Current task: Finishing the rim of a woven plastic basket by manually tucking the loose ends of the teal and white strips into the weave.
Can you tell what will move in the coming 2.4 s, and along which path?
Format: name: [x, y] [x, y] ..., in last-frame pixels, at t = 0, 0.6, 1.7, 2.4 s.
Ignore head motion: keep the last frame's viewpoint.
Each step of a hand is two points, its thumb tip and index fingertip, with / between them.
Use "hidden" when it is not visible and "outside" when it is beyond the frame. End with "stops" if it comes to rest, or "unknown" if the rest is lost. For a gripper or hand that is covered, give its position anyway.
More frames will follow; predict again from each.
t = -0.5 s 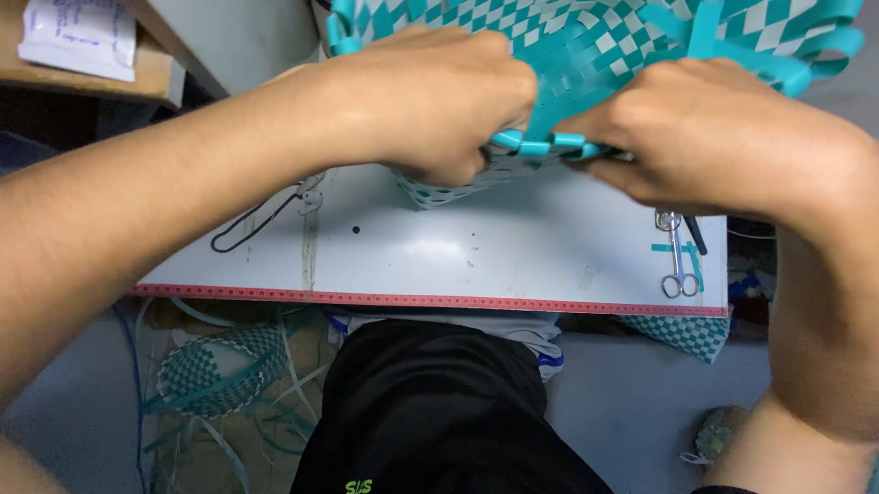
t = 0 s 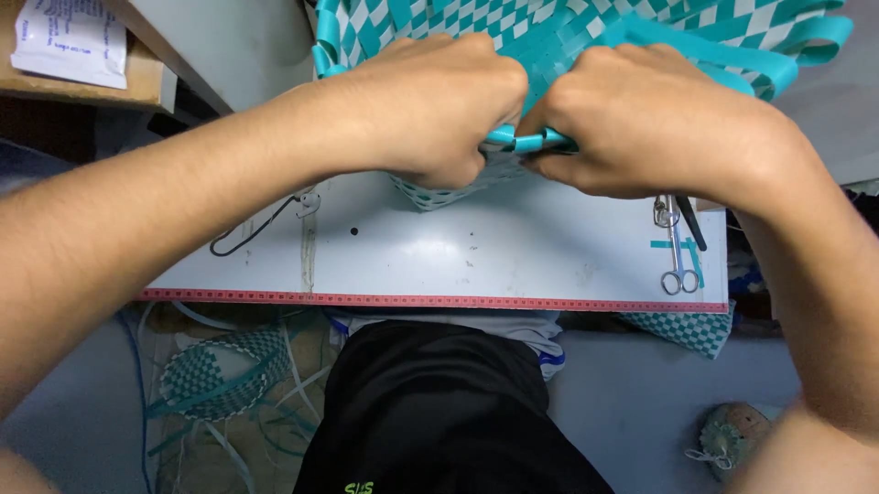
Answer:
teal and white woven plastic basket: [558, 58] [553, 60] [547, 77] [562, 91]
left hand: [458, 149]/[458, 133] [448, 148]/[461, 150] [388, 122]/[412, 140] [406, 145]/[424, 171]
right hand: [536, 168]/[552, 159] [521, 179]/[549, 179] [560, 198]/[568, 187] [634, 185]/[589, 173]

